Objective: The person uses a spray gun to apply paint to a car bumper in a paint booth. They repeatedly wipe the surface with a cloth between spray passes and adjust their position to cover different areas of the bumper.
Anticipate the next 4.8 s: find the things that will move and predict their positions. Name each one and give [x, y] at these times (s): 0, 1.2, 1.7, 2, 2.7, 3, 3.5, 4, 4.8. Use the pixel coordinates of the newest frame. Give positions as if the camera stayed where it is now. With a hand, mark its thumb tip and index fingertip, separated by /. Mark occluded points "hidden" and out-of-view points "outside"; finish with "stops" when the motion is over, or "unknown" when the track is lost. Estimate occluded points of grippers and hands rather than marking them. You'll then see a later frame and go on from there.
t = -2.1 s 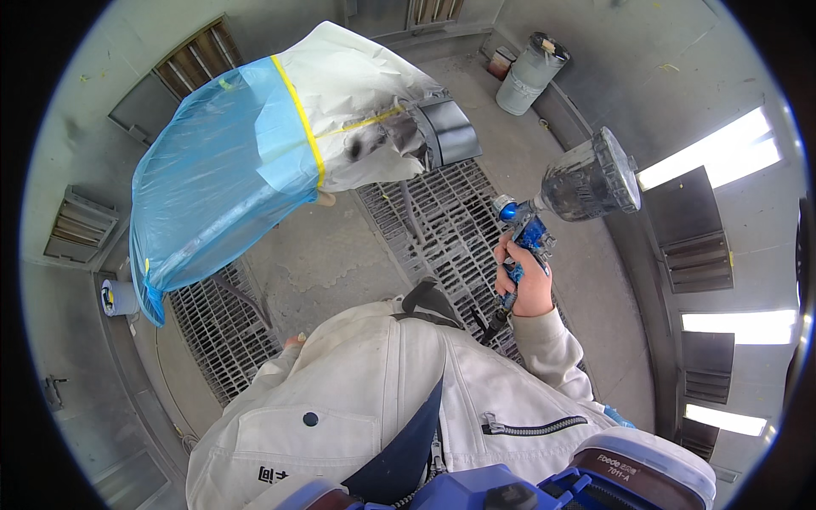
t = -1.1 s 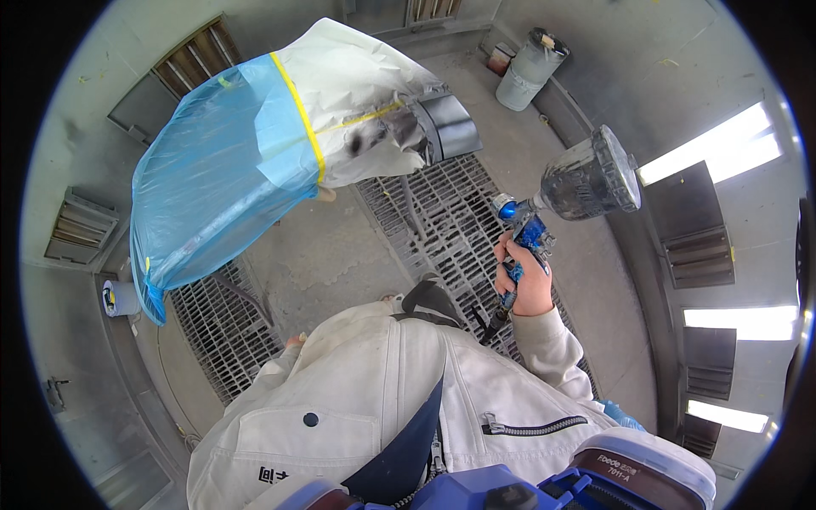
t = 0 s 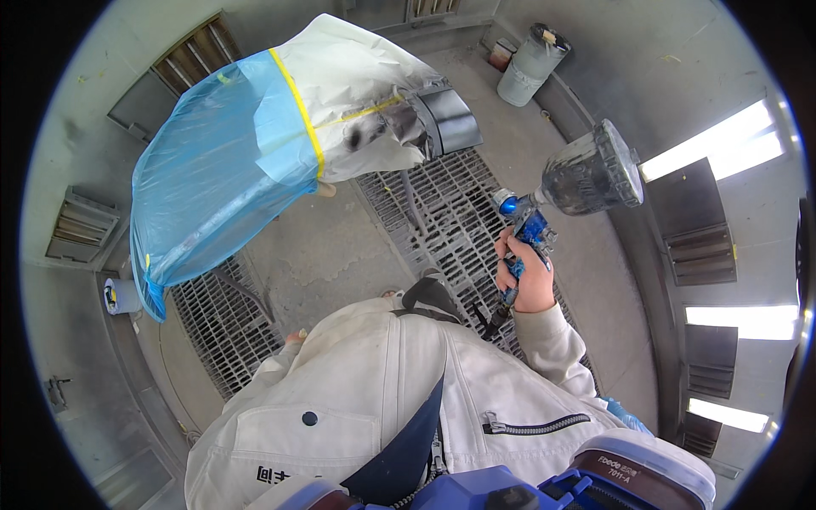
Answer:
blue spray gun with paint cup: [532, 214] [545, 172] [546, 154] [541, 147] [540, 153] [535, 138] [533, 142] [532, 143] [537, 149]
yellow wiping cloth: hidden [311, 325] [319, 327] [329, 346] [363, 352] [370, 352] [367, 356] [368, 354] [378, 225]
dark air hose: [488, 333] [545, 280] [562, 261] [562, 256] [565, 258] [564, 253] [434, 267] [433, 266] [451, 253]
left hand: [316, 331]/[307, 329] [327, 319]/[311, 326] [330, 327]/[316, 327] [339, 344]/[330, 346] [354, 346]/[350, 346] [362, 348]/[359, 352] [358, 350]/[356, 356] [358, 346]/[353, 353] [349, 229]/[346, 217]
right hand: [515, 239]/[506, 234] [542, 185]/[523, 192] [556, 165]/[539, 185] [551, 157]/[536, 178] [553, 162]/[536, 182] [564, 138]/[532, 170] [564, 141]/[529, 173] [564, 143]/[528, 173] [568, 152]/[533, 179]

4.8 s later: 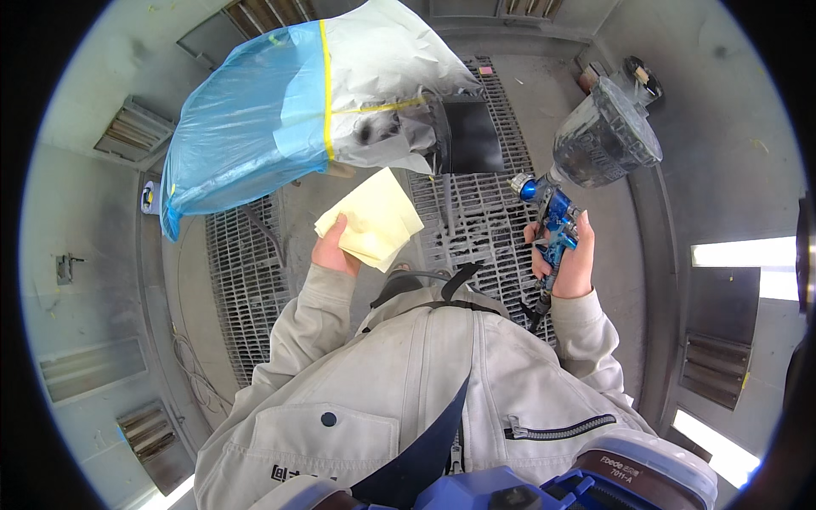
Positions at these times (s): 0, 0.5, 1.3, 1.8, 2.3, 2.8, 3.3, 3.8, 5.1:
blue spray gun with paint cup: [552, 195] [555, 200] [556, 209] [551, 207] [554, 205] [558, 207] [559, 210] [555, 207] [560, 221]
yellow wiping cloth: [372, 219] [371, 221] [465, 215] [464, 204] [471, 186] [483, 149] [439, 154] [467, 153] [472, 122]
dark air hose: [418, 273] [428, 271] [437, 275] [434, 276] [435, 277] [434, 268] [530, 323] [517, 318] [524, 311]
left hand: [342, 216]/[347, 202] [339, 222]/[355, 201] [468, 221]/[465, 168] [464, 211]/[468, 155] [469, 193]/[475, 136] [476, 155]/[498, 111] [431, 160]/[462, 124] [458, 156]/[487, 126] [448, 148]/[474, 135]
right hand: [586, 210]/[537, 226] [587, 210]/[536, 229] [590, 218]/[542, 239] [586, 214]/[538, 238] [590, 212]/[541, 239] [589, 220]/[542, 233] [588, 225]/[541, 233] [586, 224]/[534, 235] [589, 236]/[539, 240]

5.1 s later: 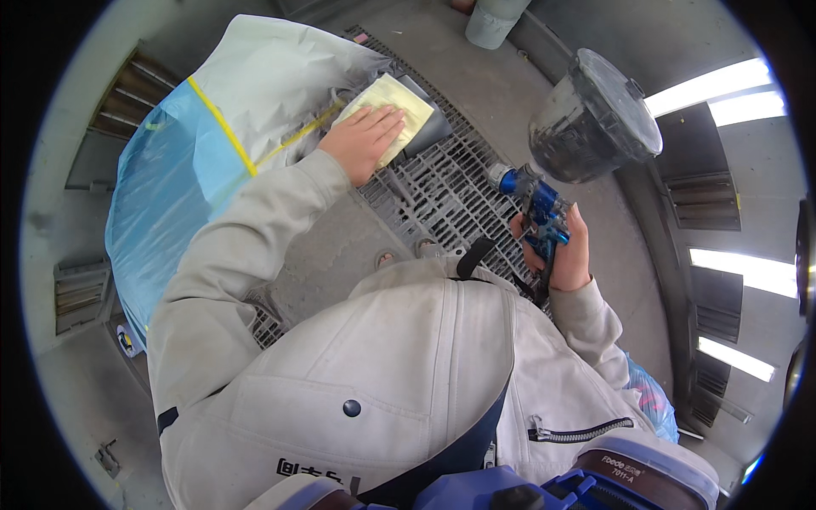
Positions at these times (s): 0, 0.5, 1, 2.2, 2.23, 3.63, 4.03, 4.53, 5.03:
blue spray gun with paint cup: [538, 193] [537, 189] [540, 193] [538, 193] [538, 193] [538, 156] [536, 179] [563, 184] [575, 191]
yellow wiping cloth: [391, 108] [412, 87] [391, 97] [434, 164] [435, 173] [502, 260] [504, 298] [521, 301] [538, 299]
dark air hose: [537, 300] [537, 297] [538, 296] [543, 302] [543, 302] [534, 301] [528, 319] [560, 324] [574, 328]
left hand: [379, 150]/[400, 121] [421, 122]/[436, 93] [395, 132]/[404, 102] [424, 157]/[414, 148] [424, 166]/[416, 156] [516, 267]/[520, 260] [525, 284]/[534, 279] [543, 290]/[544, 285] [558, 294]/[558, 282]
right hand: [575, 202]/[522, 218] [575, 201]/[526, 215] [574, 204]/[526, 216] [575, 200]/[525, 219] [576, 201]/[526, 219] [574, 171]/[529, 195] [578, 192]/[527, 218] [600, 201]/[556, 227] [610, 203]/[571, 225]

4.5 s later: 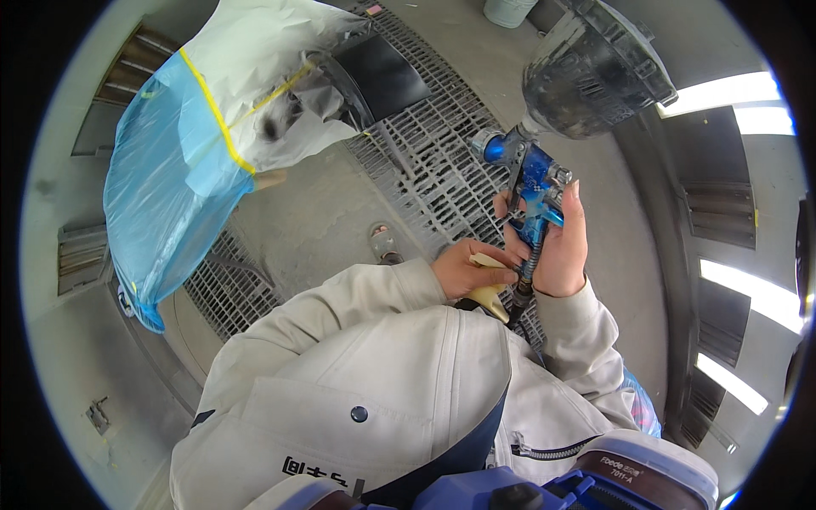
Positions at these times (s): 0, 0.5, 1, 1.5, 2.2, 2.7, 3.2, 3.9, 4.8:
blue spray gun with paint cup: [532, 156] [548, 166] [567, 146] [570, 161] [571, 146] [571, 131] [585, 141] [576, 128] [530, 57]
yellow wiping cloth: [487, 287] [510, 288] [516, 296] [509, 292] [426, 300] [514, 295] [523, 300] [418, 306] [363, 290]
dark air hose: [513, 320] [535, 327] [536, 317] [537, 321] [482, 310] [522, 321] [531, 319] [459, 311] [405, 282]
left hand: [512, 278]/[516, 273] [532, 285]/[537, 272] [526, 317]/[526, 304] [521, 310]/[519, 290] [437, 305]/[427, 299] [539, 278]/[544, 265] [556, 285]/[563, 272] [433, 316]/[422, 309] [378, 297]/[367, 293]
right hand: [577, 179]/[520, 206] [591, 182]/[543, 206] [617, 172]/[564, 198] [626, 184]/[566, 215] [633, 170]/[565, 209] [633, 157]/[560, 190] [646, 177]/[571, 204] [641, 159]/[565, 190] [604, 80]/[520, 133]

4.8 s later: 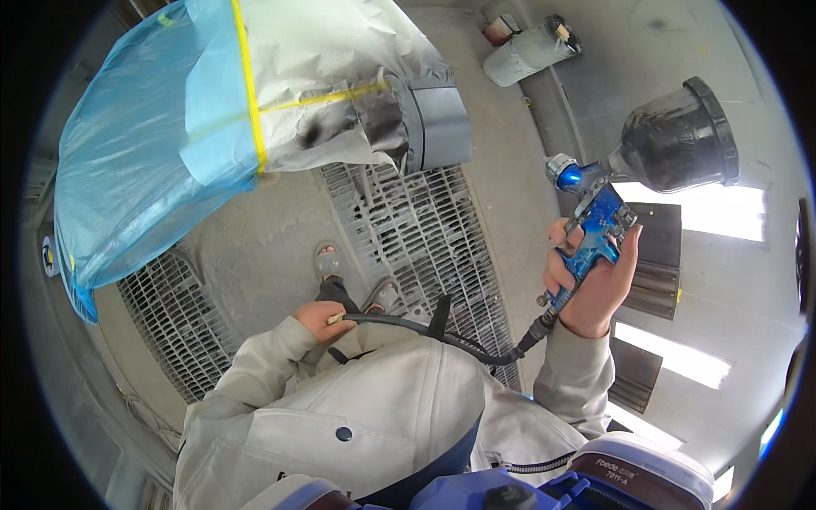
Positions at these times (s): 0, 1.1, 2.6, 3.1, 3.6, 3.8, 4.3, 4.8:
blue spray gun with paint cup: [603, 194] [605, 183] [544, 34] [500, 15] [498, 78] [506, 80] [501, 54] [501, 33]
yellow wiping cloth: [335, 319] [321, 295] [470, 266] [550, 219] [585, 204] [579, 199] [567, 206] [546, 202]
dark air hose: [418, 328] [432, 276] [524, 148] [533, 124] [594, 174] [590, 172] [549, 137] [530, 134]
left hand: [352, 329]/[337, 322] [343, 297]/[329, 301] [481, 255]/[473, 266] [550, 210]/[548, 220] [577, 200]/[580, 210] [572, 198]/[574, 206] [560, 205]/[559, 212] [539, 200]/[536, 207]
right hand: [640, 229]/[576, 243] [636, 213]/[586, 217] [561, 8]/[545, 49] [521, 2]/[492, 28] [508, 58]/[494, 89] [519, 60]/[490, 84] [514, 33]/[503, 69] [526, 19]/[502, 52]

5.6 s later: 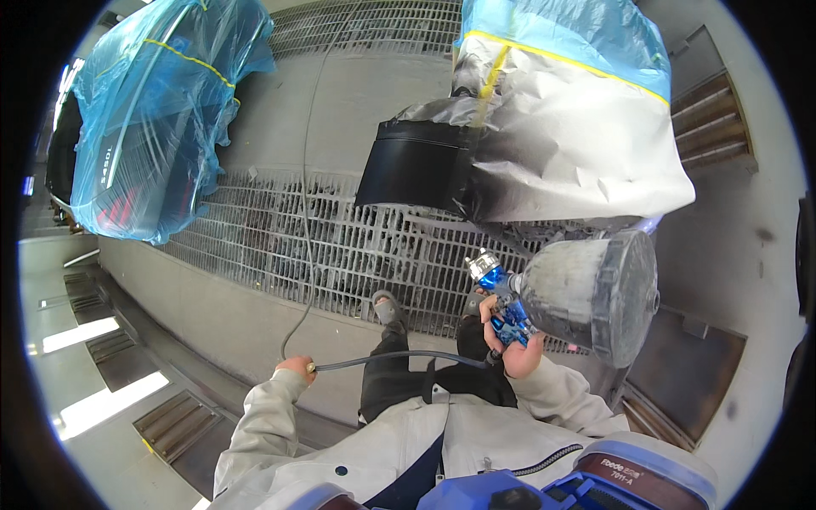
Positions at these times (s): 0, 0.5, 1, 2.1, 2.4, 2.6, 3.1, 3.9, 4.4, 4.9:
blue spray gun with paint cup: [514, 297] [518, 261] [492, 239] [504, 226] [508, 220] [505, 225] [508, 227] [504, 215] stops
yellow wiping cloth: [311, 368] [356, 324] [420, 260] [363, 264] [367, 260] [373, 260] [365, 265] [359, 272] stops
dark air hose: [402, 354] [396, 292] [430, 268] [411, 259] [414, 257] [421, 256] [414, 259] [408, 266] stops
left hand: [313, 374]/[309, 368] [327, 329]/[324, 325] [440, 273]/[444, 258] [374, 262]/[374, 263] [378, 257]/[379, 261] [384, 259]/[382, 262] [376, 264]/[373, 271] [373, 273]/[366, 280] stops
right hand: [546, 329]/[490, 305] [541, 300]/[489, 248] [516, 282]/[451, 251] [533, 257]/[473, 244] [536, 242]/[476, 238] [533, 243]/[472, 237] [536, 257]/[469, 240] [541, 236]/[483, 245] stops

